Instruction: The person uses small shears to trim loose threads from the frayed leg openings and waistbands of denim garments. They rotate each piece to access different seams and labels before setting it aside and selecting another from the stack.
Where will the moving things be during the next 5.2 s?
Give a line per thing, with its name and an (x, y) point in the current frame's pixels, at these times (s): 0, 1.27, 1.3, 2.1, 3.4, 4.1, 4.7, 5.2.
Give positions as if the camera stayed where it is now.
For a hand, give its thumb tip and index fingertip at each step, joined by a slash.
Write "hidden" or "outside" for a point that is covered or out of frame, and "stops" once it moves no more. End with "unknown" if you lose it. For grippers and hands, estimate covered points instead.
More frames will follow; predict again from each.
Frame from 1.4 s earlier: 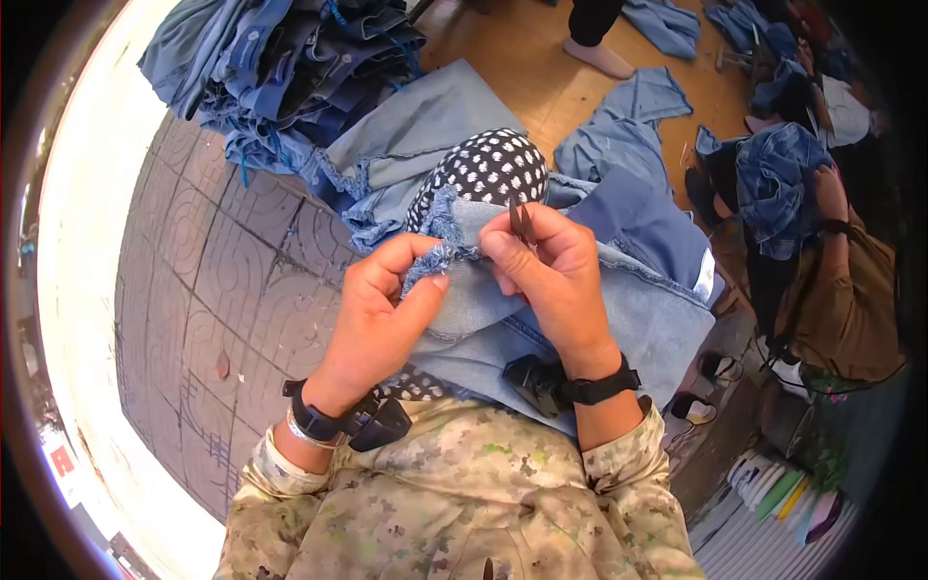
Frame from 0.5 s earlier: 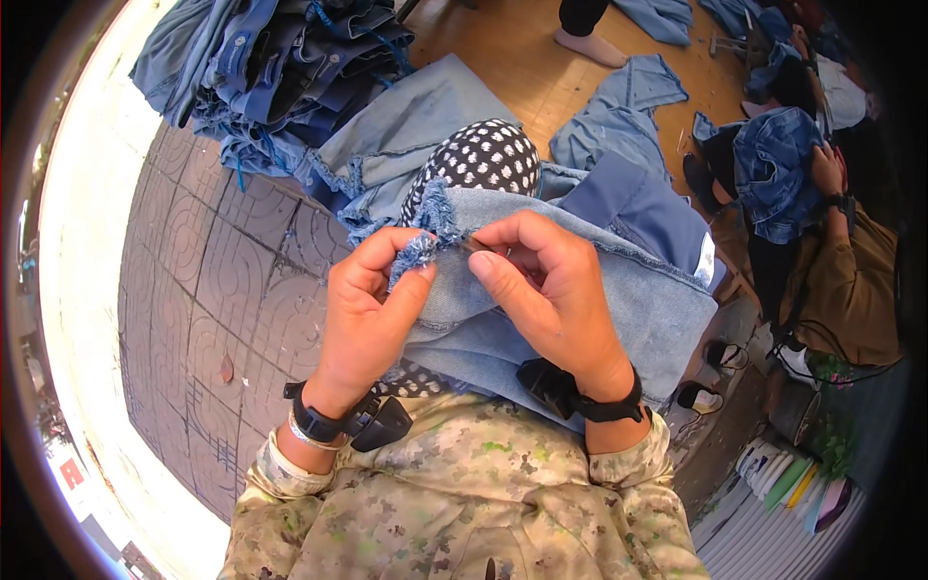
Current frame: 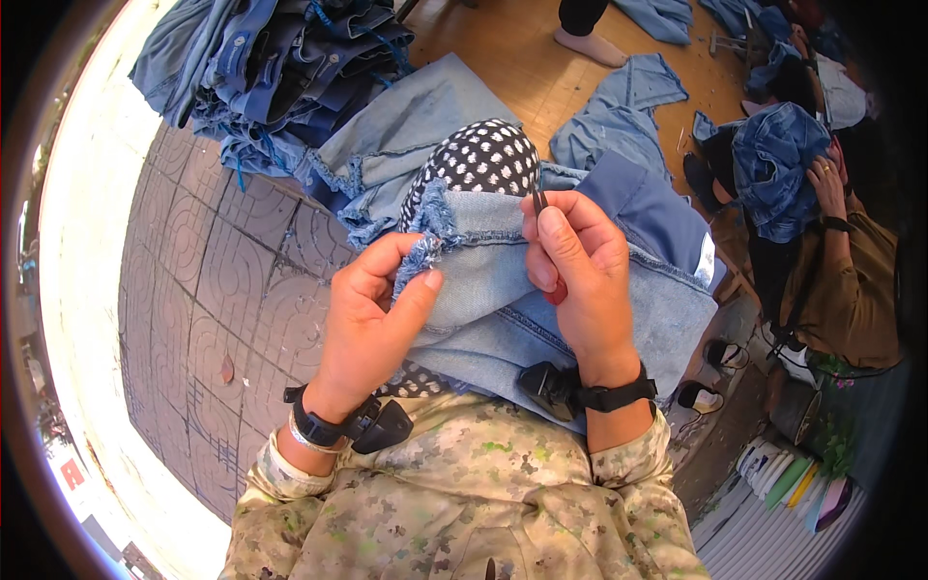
light blue frayed-hem jeans: (500, 304) (507, 333) (507, 332) (507, 323) (516, 316) (561, 338) (561, 316) (574, 319)
small red-handled thread snips: (542, 217) (581, 265) (582, 264) (629, 248) (629, 234) (681, 301) (701, 331) (675, 287)
left hand: (433, 273)/(435, 249) (441, 227)/(445, 236) (439, 227)/(442, 234) (401, 317)/(393, 304) (371, 277)/(406, 307) (319, 312)/(344, 332) (263, 220)/(240, 185) (532, 252)/(519, 188)
right hand: (542, 216)/(526, 209) (568, 284)/(540, 253) (568, 283)/(541, 252) (627, 261)/(607, 225) (645, 255)/(630, 232) (681, 334)/(668, 320) (695, 323)/(688, 322) (675, 281)/(658, 277)

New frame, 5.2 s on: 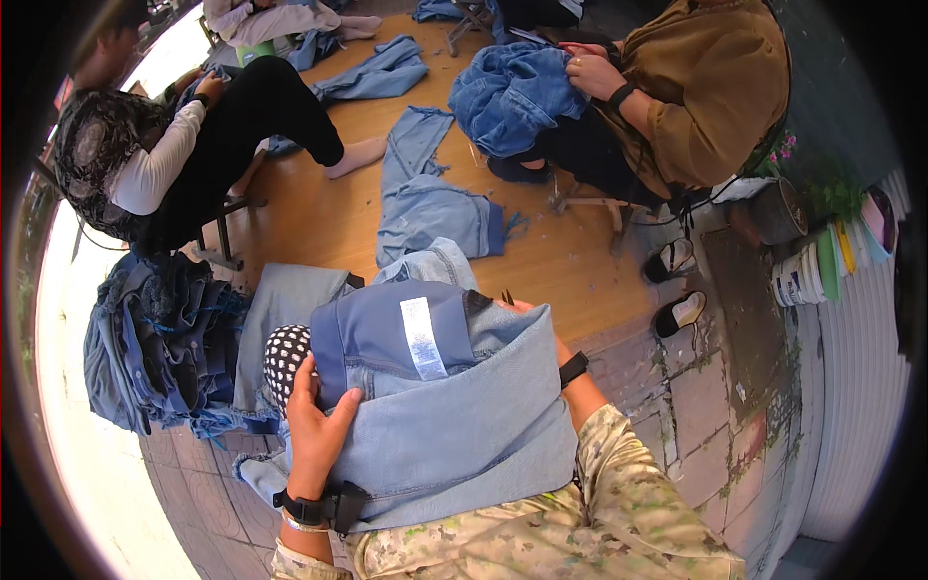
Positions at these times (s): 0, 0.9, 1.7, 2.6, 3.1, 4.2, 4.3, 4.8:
light blue frayed-hem jeans: (428, 406) (437, 394) (487, 424) (454, 442) (461, 432) (426, 434) (422, 439) (398, 448)
small red-handled thread snips: (510, 302) (516, 249) (696, 413) (642, 469) (714, 429) (665, 327) (659, 317) (402, 369)
left hand: (349, 395)/(317, 361) (377, 475)/(380, 458) (412, 470)/(337, 403) (372, 417)/(384, 414) (374, 389)/(371, 372) (377, 422)/(375, 414) (378, 433)/(373, 425) (368, 430)/(364, 415)
right hand: (504, 299)/(492, 308) (495, 259)/(490, 255) (718, 392)/(718, 403) (638, 466)/(634, 465) (678, 433)/(677, 412) (710, 312)/(707, 290) (623, 313)/(616, 282) (390, 387)/(366, 359)

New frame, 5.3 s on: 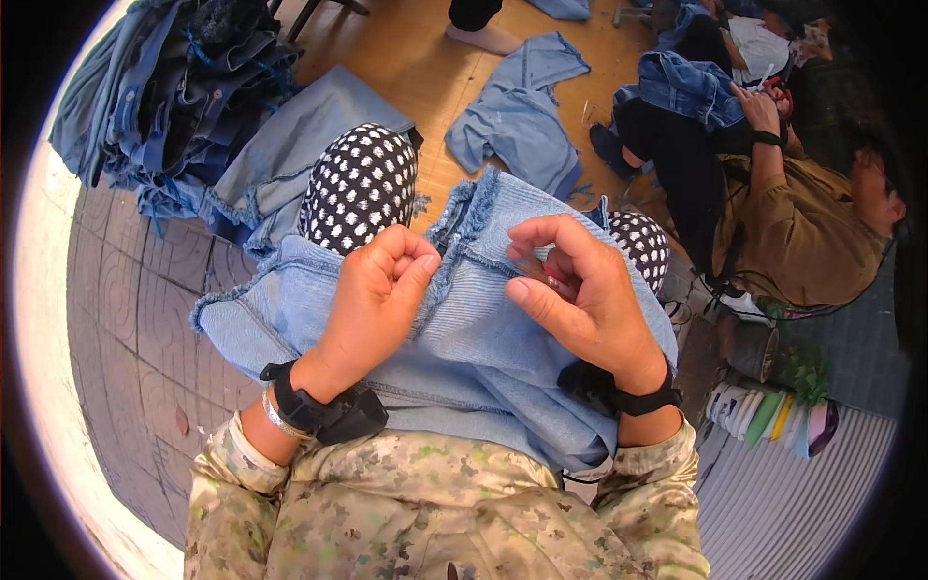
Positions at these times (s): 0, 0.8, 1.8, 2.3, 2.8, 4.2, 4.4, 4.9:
light blue frayed-hem jeans: (471, 348) (503, 371) (478, 354) (490, 355) (506, 364) (469, 350) stops
small red-handled thread snips: (548, 273) (556, 254) (628, 253) (629, 230) (615, 233) (639, 222) stops
left hand: (431, 262)/(431, 265) (502, 389)/(529, 334) (470, 253)/(490, 219) (478, 237)/(484, 259) (542, 250)/(565, 210) (402, 244)/(419, 259) (393, 238)/(419, 247) (455, 269)/(455, 243)
right hand: (512, 288)/(522, 243) (508, 262)/(520, 222) (607, 275)/(577, 243) (615, 248)/(579, 219) (599, 249)/(565, 223) (628, 234)/(600, 200) (631, 238)/(604, 203) (623, 225)/(604, 195)

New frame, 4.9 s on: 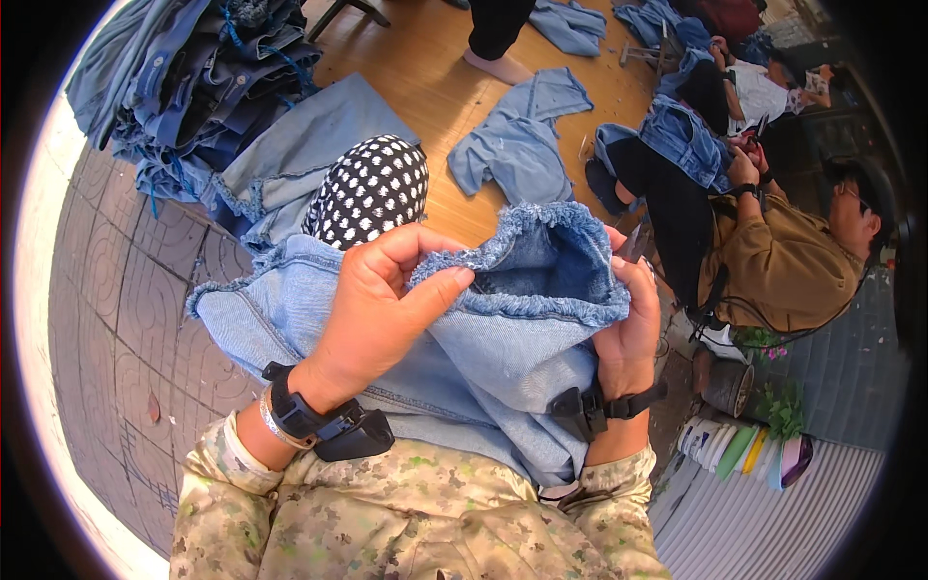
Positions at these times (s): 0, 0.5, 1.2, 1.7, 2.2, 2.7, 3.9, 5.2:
light blue frayed-hem jeans: (471, 362) (497, 387) (504, 382) (508, 367) (517, 372) (513, 372) (527, 369) (529, 391)
small red-handled thread snips: (631, 251) (572, 321) (605, 285) (558, 303) (567, 306) (582, 298) (648, 289) (625, 296)
left hand: (466, 280)/(468, 256) (498, 314)/(487, 297) (498, 308)/(491, 296) (499, 296)/(494, 282) (500, 302)/(506, 286) (499, 303)/(499, 285) (460, 255)/(479, 269) (560, 279)/(569, 272)
right hand: (616, 255)/(602, 226) (524, 304)/(529, 285) (582, 278)/(565, 266) (549, 314)/(558, 291) (552, 313)/(562, 297) (566, 307)/(575, 285) (620, 273)/(615, 275) (596, 283)/(580, 291)

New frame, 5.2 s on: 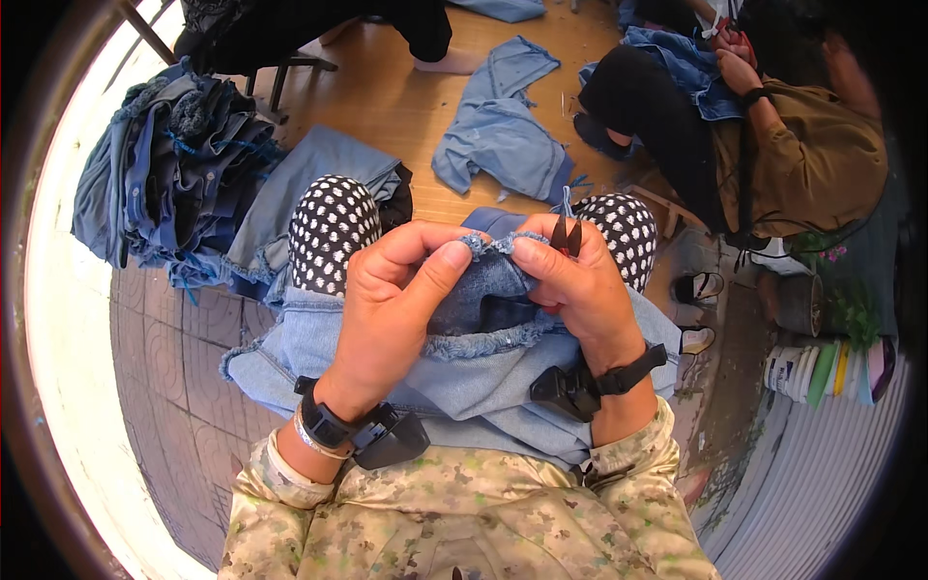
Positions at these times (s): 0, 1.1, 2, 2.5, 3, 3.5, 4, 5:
light blue frayed-hem jeans: (471, 377) (471, 373) (476, 376) (477, 375) (458, 372) (446, 366) (414, 378) (391, 379)
small red-handled thread snips: (566, 245) (507, 268) (506, 270) (520, 263) (535, 253) (568, 222) (521, 318) (396, 339)
left hand: (465, 253)/(479, 242) (463, 267)/(460, 266) (462, 275)/(461, 271) (464, 274)/(459, 271) (428, 236)/(438, 240) (387, 275)/(396, 263) (369, 280)/(376, 263) (374, 287)/(392, 307)
right hand: (520, 242)/(511, 257) (490, 275)/(494, 247) (494, 280)/(492, 262) (502, 265)/(500, 255) (501, 258)/(505, 241) (536, 221)/(536, 207) (488, 324)/(484, 281) (395, 338)/(385, 321)

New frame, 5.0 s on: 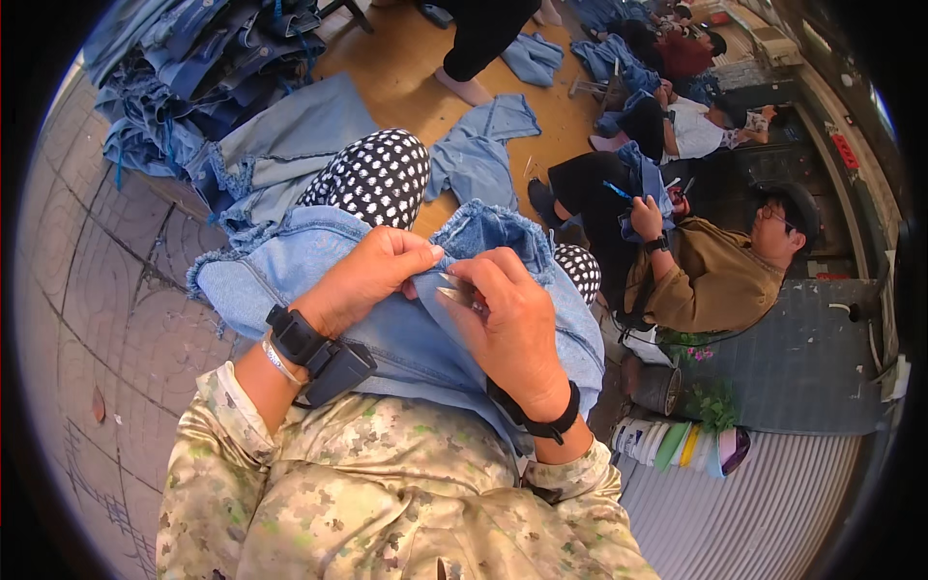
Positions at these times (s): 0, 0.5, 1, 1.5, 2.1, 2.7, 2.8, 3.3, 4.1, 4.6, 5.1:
light blue frayed-hem jeans: (428, 333) (436, 329) (487, 344) (500, 350) (480, 357) (653, 375) (676, 379) (640, 402) (662, 426) (626, 298) (498, 237)
small red-handled thread snips: (464, 296) (582, 281) (566, 379) (644, 439) (612, 480) hidden hidden hidden hidden (764, 487) (683, 390)
left hand: (437, 247)/(440, 270) (430, 246)/(438, 264) (474, 285)/(478, 299) (302, 263)/(292, 210) (218, 269)/(229, 267) (681, 404)/(683, 370) (690, 423)/(686, 404) (593, 303)/(595, 285) (504, 320)/(504, 289) (494, 85)/(502, 101) (301, 74)/(294, 80)
right hand: (458, 296)/(464, 278) (568, 269)/(560, 286) (526, 368)/(567, 320) (670, 426)/(661, 429) (637, 478)/(628, 479) (620, 435)/(637, 396) (639, 466)/(659, 412) (756, 489)/(778, 486) (820, 514)/(842, 503) (779, 477)/(783, 471) (694, 378)/(694, 384)

